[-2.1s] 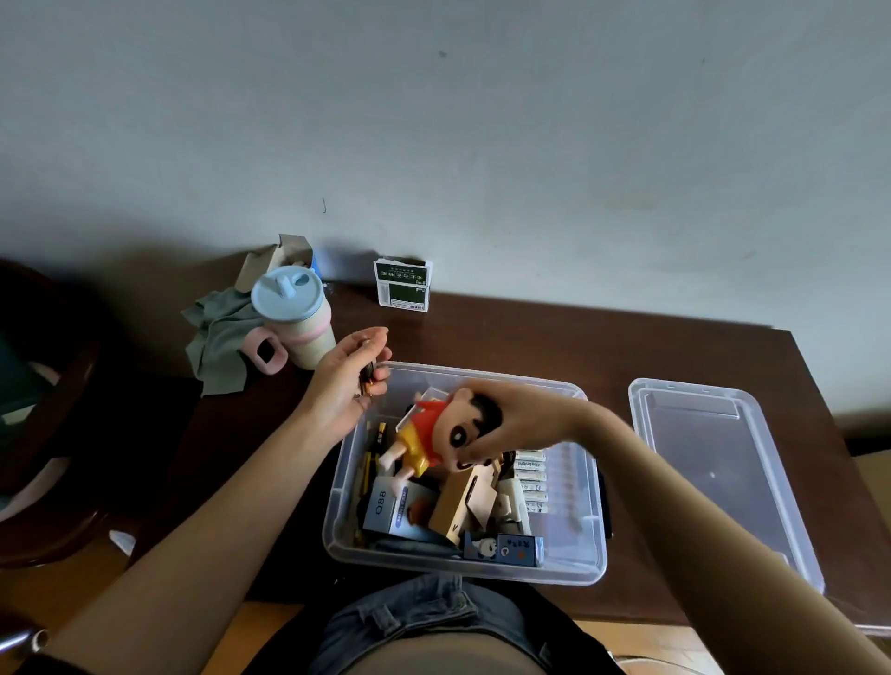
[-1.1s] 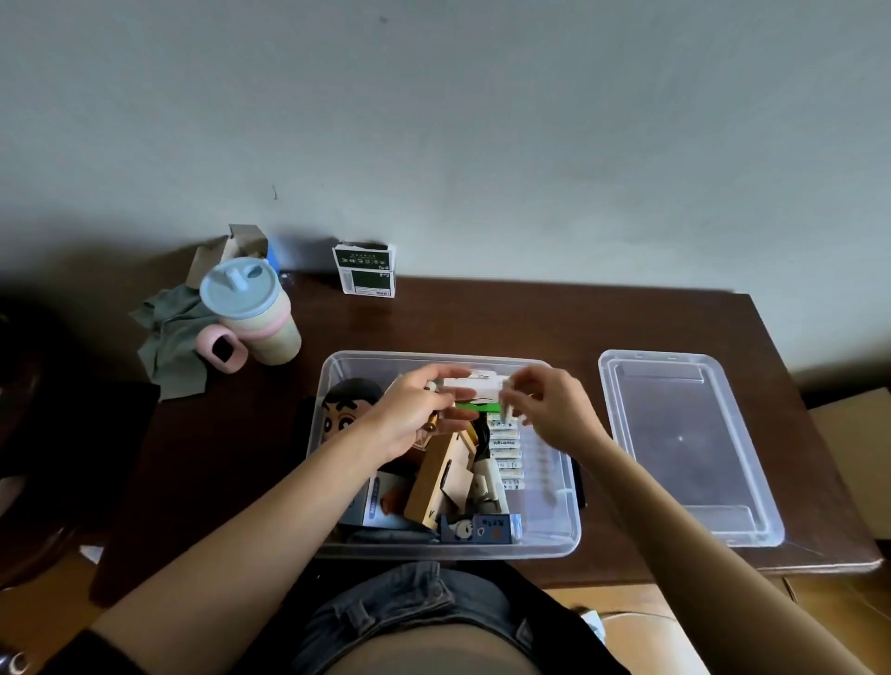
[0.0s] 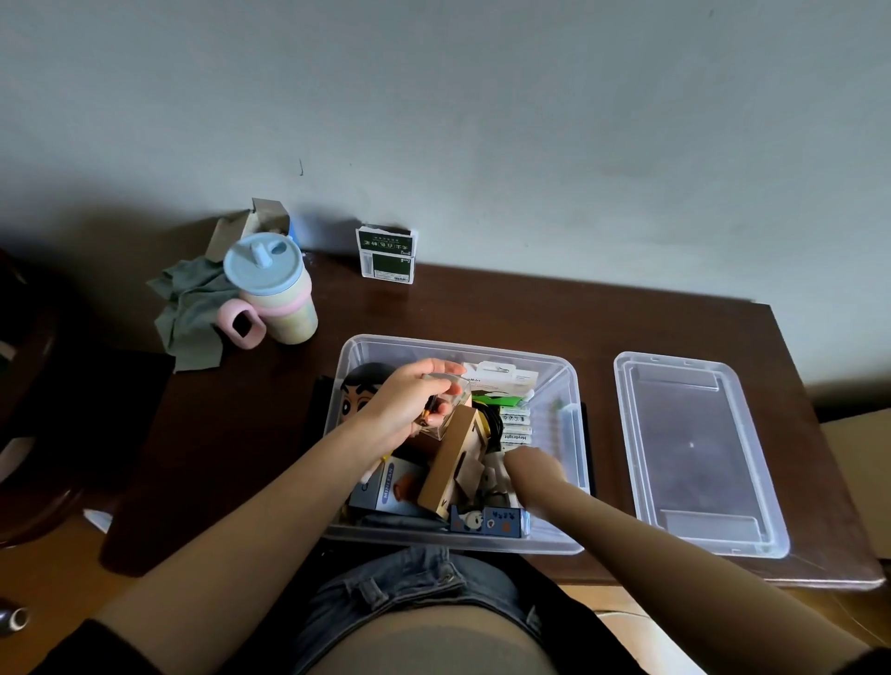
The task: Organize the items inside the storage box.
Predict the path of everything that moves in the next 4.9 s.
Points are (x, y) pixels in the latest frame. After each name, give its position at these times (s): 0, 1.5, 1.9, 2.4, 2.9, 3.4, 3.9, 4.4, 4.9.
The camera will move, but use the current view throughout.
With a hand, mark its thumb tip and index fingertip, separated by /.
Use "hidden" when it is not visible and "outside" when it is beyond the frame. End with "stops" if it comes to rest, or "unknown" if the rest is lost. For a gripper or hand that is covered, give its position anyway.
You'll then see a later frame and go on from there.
handful of batteries: (429, 406) (492, 413) hidden hidden hidden (520, 490) stops
left hand: (449, 387)/(464, 377) (481, 394)/(511, 400) (505, 436)/(508, 436) (491, 455)/(497, 446) (487, 439)/(492, 448) (507, 425)/(533, 376) (537, 368)/(529, 379) (478, 468)/(502, 473) (481, 475)/(492, 489)
right hand: (535, 474)/(521, 474) (518, 453)/(517, 454) (536, 468)/(527, 462) (525, 483)/(515, 475) (518, 479)/(509, 474) (504, 426)/(495, 422) (510, 411)/(507, 410) (537, 471)/(535, 465) (528, 508)/(514, 469)

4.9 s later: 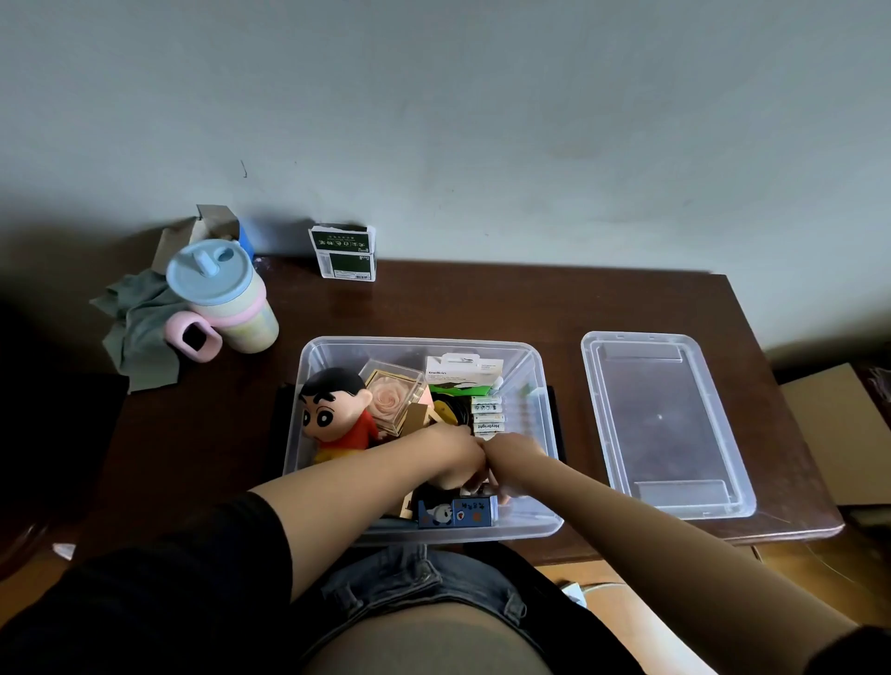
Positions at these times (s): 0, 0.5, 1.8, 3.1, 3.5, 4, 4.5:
Shin-chan doll: (338, 419) (338, 419) (306, 367) (246, 440) (232, 435) (230, 441) (233, 446)
clear box with pink rose: (388, 397) (388, 397) (375, 404) (407, 410) stops
left hand: (454, 467)/(467, 480) (450, 475)/(468, 479) (295, 335)/(291, 327) (216, 419)/(230, 398) (199, 414)/(221, 397) (194, 422)/(223, 404) (199, 427)/(228, 409)
right hand: (504, 494)/(488, 458) (499, 475)/(493, 469) (372, 436)/(365, 358) (340, 412)/(354, 415) (333, 416)/(332, 421) (325, 432)/(326, 437) (326, 435)/(333, 433)

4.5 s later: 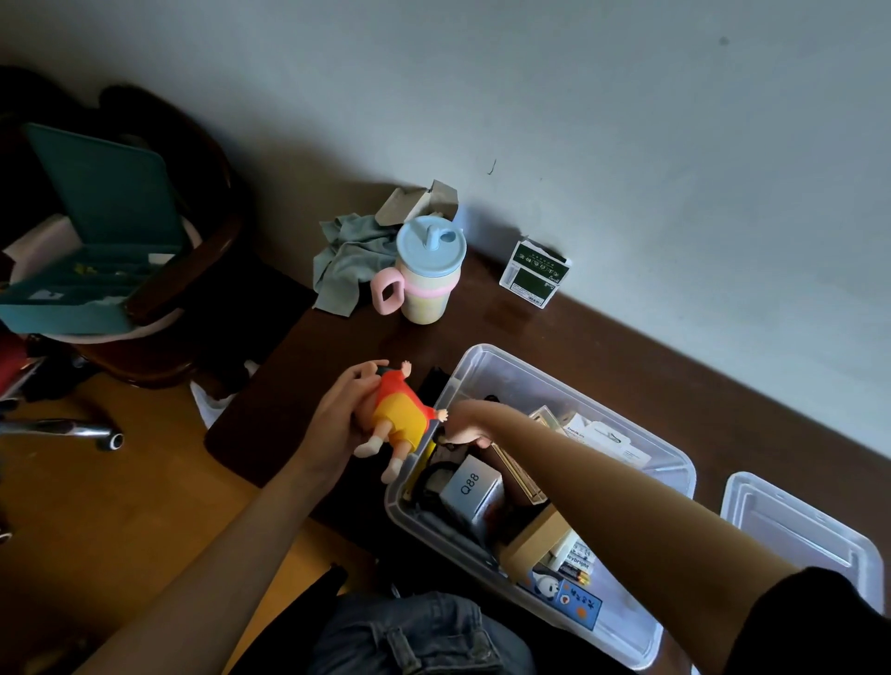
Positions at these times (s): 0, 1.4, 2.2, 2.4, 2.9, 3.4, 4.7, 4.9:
Shin-chan doll: (395, 409) (436, 380) (498, 401) stops
black and gold battery: hidden (496, 376) (625, 501) hidden hidden hidden hidden hidden
left hand: (375, 377)/(395, 370) (420, 348)/(418, 336) (619, 470)/(606, 446) (598, 522)/(597, 484) (582, 538)/(558, 489) (579, 539)/(547, 499) (450, 410)/(421, 421) (451, 408)/(422, 423)
right hand: (446, 429)/(448, 430) (467, 397)/(495, 403) (620, 510)/(629, 515) (628, 508)/(613, 499) (617, 494)/(606, 480) (616, 500)/(603, 492) (611, 497)/(597, 492) (613, 468)/(607, 478)

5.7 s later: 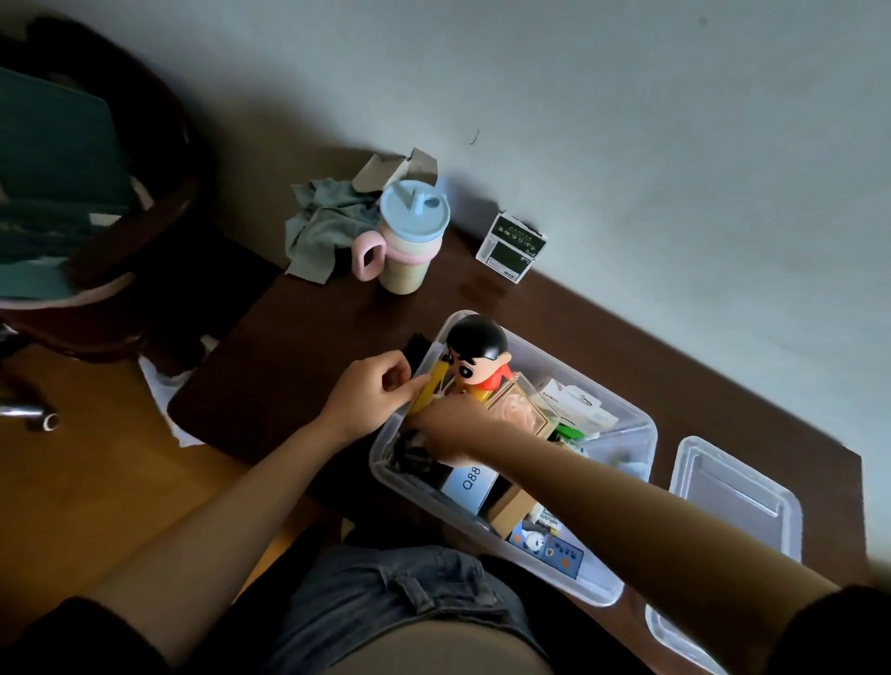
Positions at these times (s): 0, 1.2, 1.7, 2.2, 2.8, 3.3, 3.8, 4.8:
wooden picture frame: (511, 508) (511, 508) (511, 508) (511, 508) (530, 490) (535, 491) (542, 492) (559, 494)
small bunch of batteries: hidden hidden (417, 432) (581, 382) (556, 458) (557, 458) hidden hidden
left hand: (427, 379)/(400, 392) (424, 377)/(398, 392) (427, 377)/(400, 390) (521, 364)/(509, 378) (559, 451)/(563, 437) (553, 463)/(564, 438) stops
right hand: (419, 438)/(416, 431) (419, 448)/(424, 433) (406, 435)/(420, 436) (557, 384)/(561, 396) (583, 470)/(571, 467) (591, 468)/(574, 464) (592, 464)/(578, 452) (581, 477)/(565, 469)

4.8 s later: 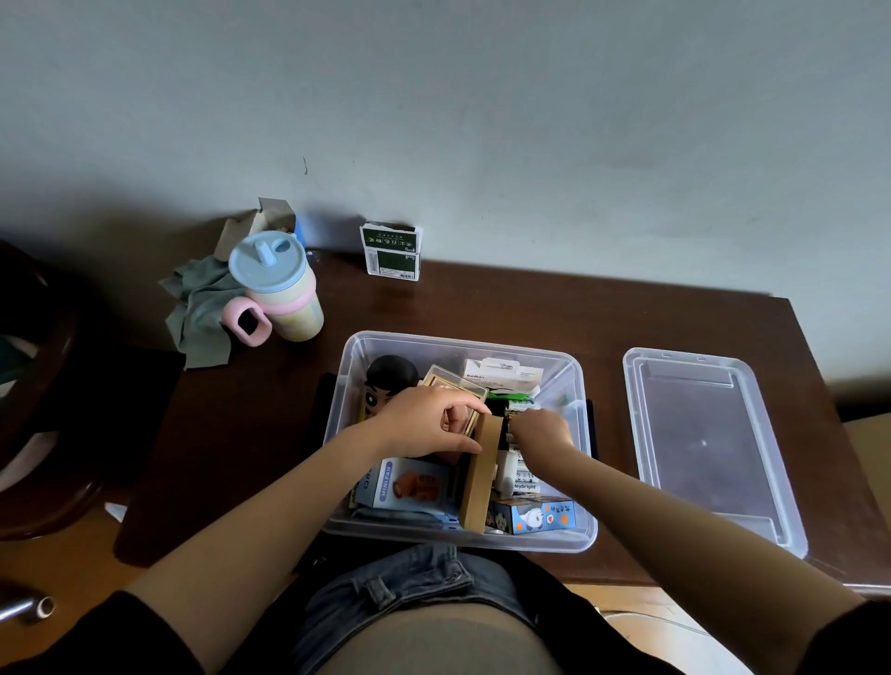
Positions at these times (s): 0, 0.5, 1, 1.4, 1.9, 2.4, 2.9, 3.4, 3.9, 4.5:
wooden picture frame: (480, 473) (484, 473) (483, 475) (434, 491) (434, 491) (434, 491) (434, 491) (434, 491) (477, 484) (472, 480)
left hand: (485, 446)/(492, 410) (486, 445)/(494, 408) (480, 443)/(491, 411) (353, 385)/(351, 371) (343, 419)/(338, 401) (346, 418)/(338, 402) (345, 418)/(338, 401) (358, 392)/(366, 376) (498, 425)/(479, 409) (491, 427)/(475, 410)
right hand: (538, 434)/(524, 432) (530, 440)/(516, 418) (535, 443)/(520, 423) (465, 381)/(460, 384) (364, 462)/(369, 469) (369, 477)/(373, 465) (350, 492)/(363, 474) (411, 407)/(417, 402) (536, 433)/(527, 430) (538, 447)/(526, 439)

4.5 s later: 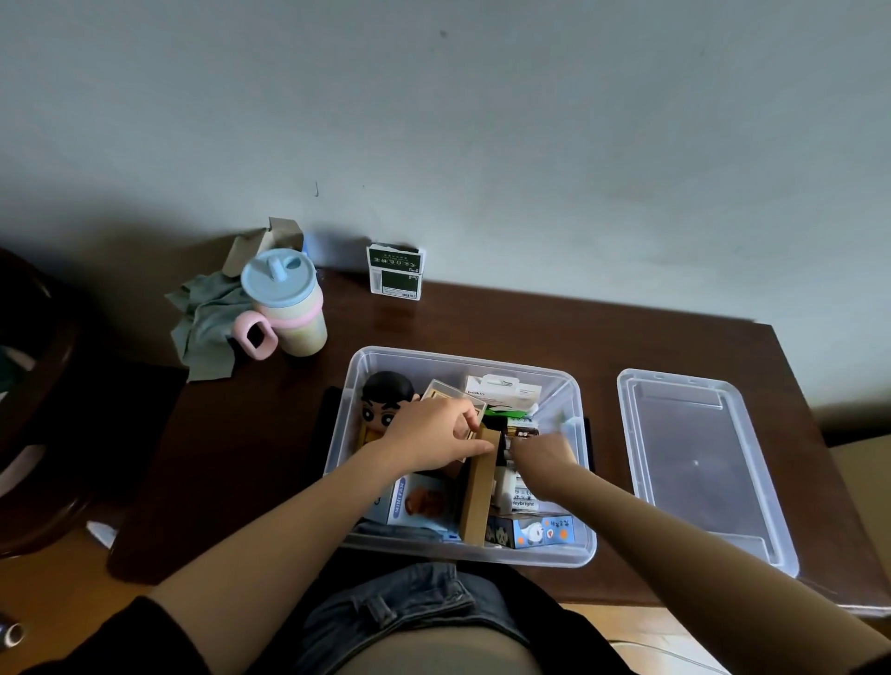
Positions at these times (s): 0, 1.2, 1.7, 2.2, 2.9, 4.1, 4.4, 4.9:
blue Q88 product box: (416, 502) (416, 502) (416, 502) (410, 501) (405, 375) (371, 367) stops
wooden picture frame: (480, 487) (477, 487) (481, 485) (472, 495) (523, 421) (460, 417) stops
left hand: (493, 441)/(477, 425) (493, 440)/(476, 422) (492, 457)/(495, 424) (418, 496)/(397, 470) (395, 388)/(388, 366) (458, 436)/(458, 392) (454, 425)/(453, 393) (440, 410)/(447, 398)
right hand: (536, 463)/(524, 456) (529, 464)/(515, 457) (522, 459)/(521, 468) (452, 451)/(466, 450) (553, 385)/(528, 380) (483, 481)/(488, 472) (461, 489)/(466, 460) (455, 519)/(453, 495)

